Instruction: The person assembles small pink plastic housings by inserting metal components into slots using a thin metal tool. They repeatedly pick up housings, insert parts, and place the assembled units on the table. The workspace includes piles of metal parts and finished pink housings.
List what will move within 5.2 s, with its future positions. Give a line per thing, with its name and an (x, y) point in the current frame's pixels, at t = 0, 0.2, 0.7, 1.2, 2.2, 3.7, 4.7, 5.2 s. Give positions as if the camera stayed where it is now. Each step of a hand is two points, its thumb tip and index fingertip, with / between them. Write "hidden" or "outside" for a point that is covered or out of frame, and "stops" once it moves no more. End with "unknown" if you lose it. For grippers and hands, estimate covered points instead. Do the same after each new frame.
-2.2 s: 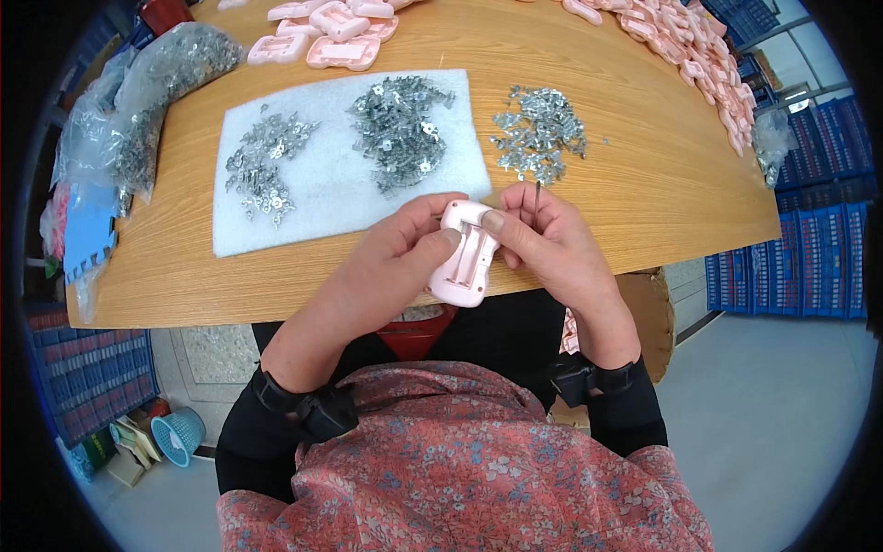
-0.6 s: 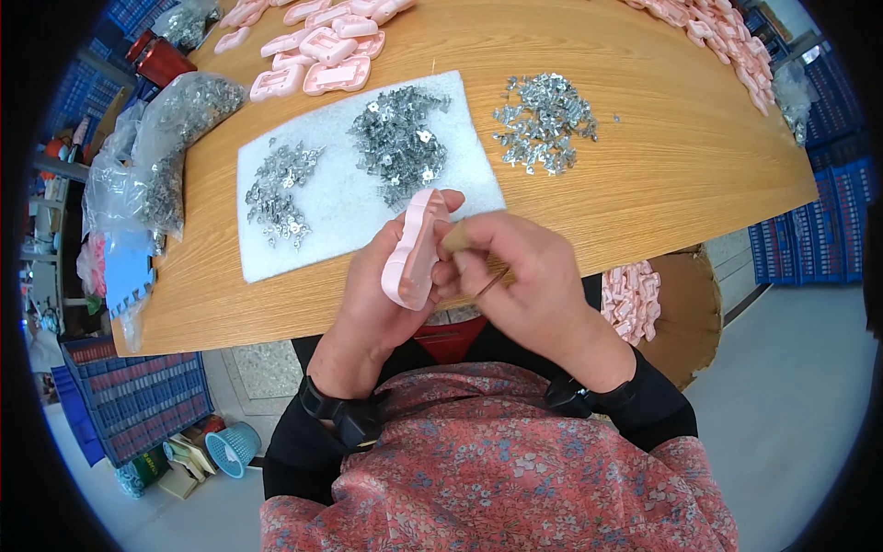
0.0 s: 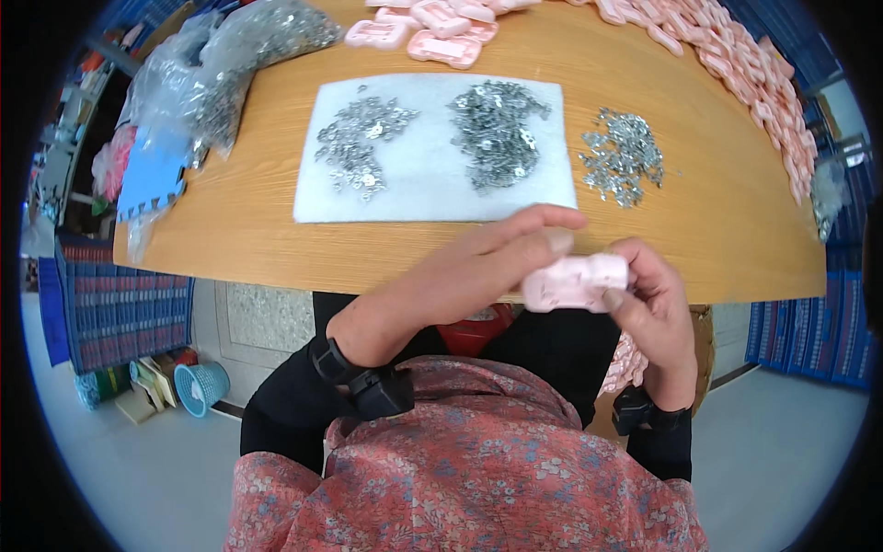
pink plastic housing: (575, 283) (514, 301) (422, 288) (405, 236) (438, 203) (470, 239) (478, 245) (481, 250)
thin metal tool: (591, 283) (603, 281) (482, 195) (526, 181) (524, 207) (503, 205) (528, 225) (504, 221)
small metal contact: hidden hidden hidden (482, 184) (479, 214) hidden hidden hidden
left hand: (560, 238)/(578, 232) (533, 253)/(564, 273) (399, 241)/(467, 245) (422, 232)/(436, 187) (465, 209)/(464, 159) (441, 189)/(500, 209) (454, 194)/(509, 213) (463, 197)/(514, 228)
right hand: (601, 295)/(596, 270) (554, 280)/(560, 247) (496, 190)/(491, 179) (493, 189)/(496, 183) (490, 217)/(494, 212) (494, 208)/(500, 197) (515, 231)/(526, 214) (504, 230)/(511, 213)

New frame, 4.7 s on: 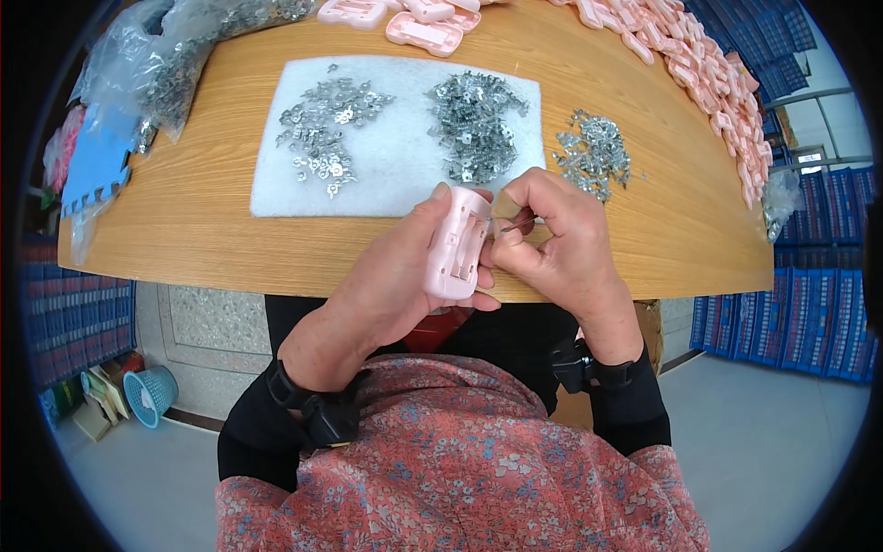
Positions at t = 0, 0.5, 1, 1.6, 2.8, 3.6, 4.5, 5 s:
pink plastic housing: (457, 244) (459, 249) (467, 262) (467, 268) (471, 263) (497, 264) (474, 237) (485, 259)
thin metal tool: (513, 226) (489, 221) (516, 211) (520, 217) (545, 217) hidden hidden (570, 209)
left hand: (434, 189)/(489, 211) (443, 193)/(493, 227) (450, 199)/(491, 199) (452, 203)/(493, 203) (462, 200)/(491, 198) (496, 217)/(513, 198) (456, 182)/(490, 172) (460, 209)/(474, 193)
right hand: (499, 232)/(512, 214) (488, 230)/(497, 213) (481, 223)/(480, 220) (488, 228)/(480, 221) (508, 224)/(512, 216) (524, 239)/(542, 232) (544, 209)/(547, 188) (525, 218)/(515, 216)

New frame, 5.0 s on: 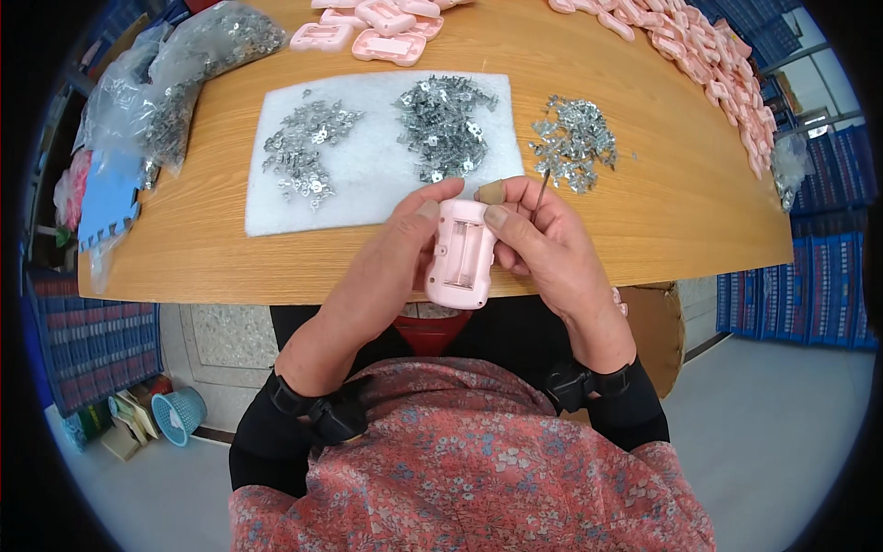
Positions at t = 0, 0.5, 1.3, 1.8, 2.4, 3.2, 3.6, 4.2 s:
pink plastic housing: (462, 254) (461, 263) (415, 253) (380, 279) (339, 246) (340, 243) (324, 209) (367, 232)
thin metal tool: (541, 195) (537, 204) (525, 202) (467, 175) (442, 137) (367, 101) (398, 133) (411, 174)
left hand: (431, 208)/(451, 191) (453, 223)/(472, 209) (418, 214)/(475, 218) (348, 238)/(390, 219) (331, 224)/(372, 186) (342, 228)/(375, 191) (335, 190)/(341, 154) (324, 191)/(383, 172)
right hand: (493, 209)/(487, 208) (489, 217)/(483, 207) (469, 225)/(466, 210) (456, 184)/(454, 164) (424, 160)/(429, 152) (382, 116)/(388, 106) (361, 166)/(370, 167) (384, 202)/(393, 188)

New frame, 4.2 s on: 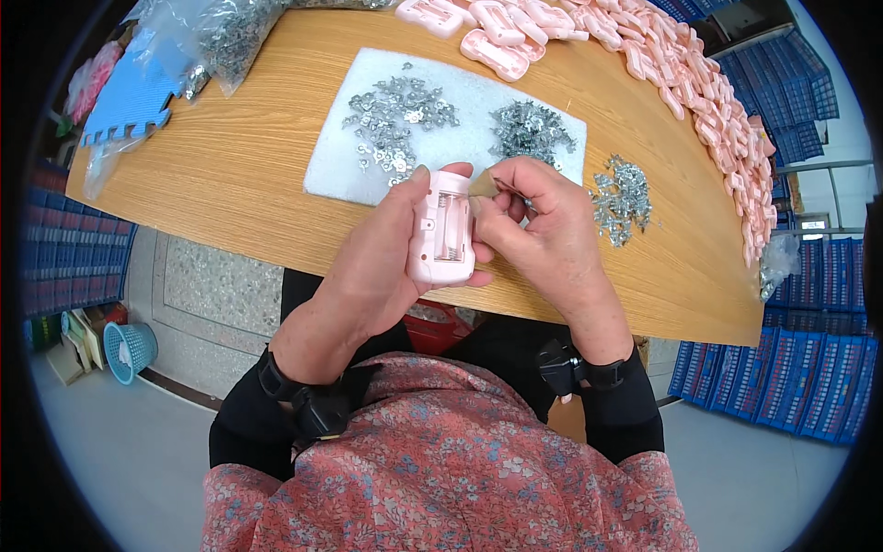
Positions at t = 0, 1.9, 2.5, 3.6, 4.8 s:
pink plastic housing: (443, 229) (423, 262) (452, 268) hidden hidden
thin metal tool: (513, 192) (525, 235) (556, 254) hidden hidden
left hand: (415, 174)/(472, 177) (452, 217)/(478, 241) (465, 227)/(513, 259) (499, 64)/(504, 62) (482, 54)/(483, 48)
right hand: (479, 208)/(490, 197) (485, 246)/(480, 219) (515, 263)/(500, 234) (651, 335)/(646, 332) (646, 266)/(643, 267)

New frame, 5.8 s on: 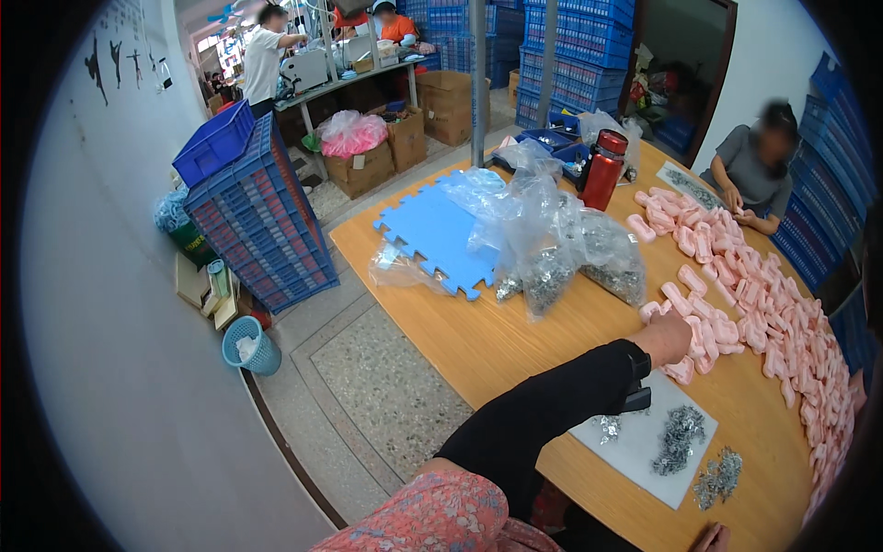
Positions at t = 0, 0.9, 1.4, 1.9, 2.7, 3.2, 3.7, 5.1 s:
thin metal tool: hidden hidden hidden hidden hidden (712, 541) (717, 453) (686, 509)
pink plastic housing: (676, 367) (683, 365) (697, 335) (653, 433) (654, 472) (651, 469) (651, 467) (654, 488)
left hand: (671, 356)/(673, 348) (671, 356)/(670, 349) (689, 340)/(687, 323) (651, 428)/(654, 407) (650, 484)/(659, 461) (648, 473)/(653, 445) (654, 464)/(656, 450) (666, 494)/(672, 472)
right hand: (716, 524)/(713, 529) (710, 524)/(707, 528) (708, 526)/(705, 529) (706, 529)/(704, 529) (701, 535)/(698, 537) (709, 527)/(711, 529) (716, 460)/(719, 455) (668, 499)/(676, 501)

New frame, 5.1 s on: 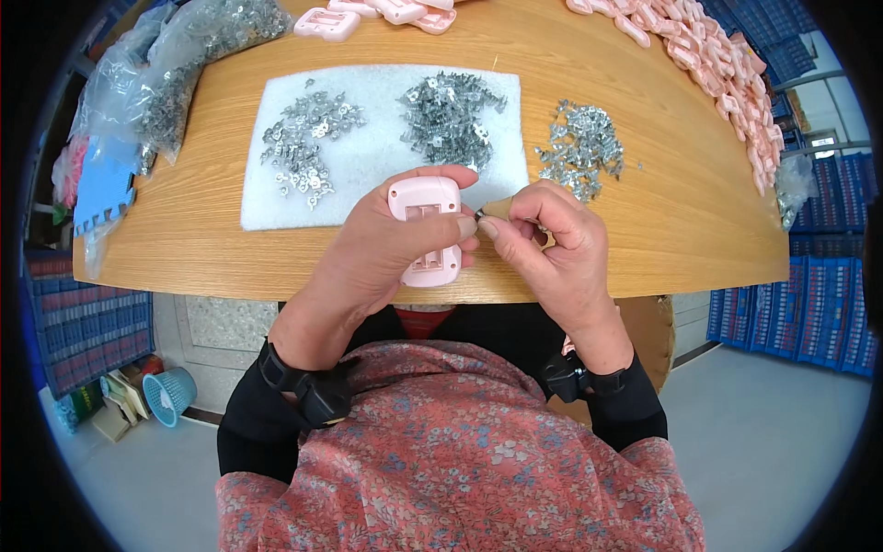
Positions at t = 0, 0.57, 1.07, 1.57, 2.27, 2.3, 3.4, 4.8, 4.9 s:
thin metal tool: (538, 228) (518, 206) (544, 206) (536, 206) (524, 250) (524, 252) (501, 198) (550, 200) (546, 201)
pink plastic housing: (426, 230) (422, 233) (416, 215) (408, 197) (439, 241) (440, 241) (447, 231) (463, 248) (444, 232)
small metal contact: (479, 215) (472, 230) (500, 223) (489, 225) (489, 282) (488, 283) (471, 200) hidden hidden
left hand: (467, 224)/(468, 180) (466, 232)/(463, 190) (385, 148)/(455, 154) (374, 135)/(453, 134) (437, 152)/(472, 169) (455, 163)/(483, 179) (442, 179)/(483, 196) (453, 214)/(472, 188) (440, 206)/(470, 190)
right hand: (488, 227)/(509, 223) (488, 232)/(499, 237) (506, 228)/(513, 224) (492, 229)/(497, 222) (506, 277)/(486, 257) (507, 280)/(484, 258) (484, 210)/(493, 199) (502, 210)/(493, 201) (496, 208)/(487, 189)

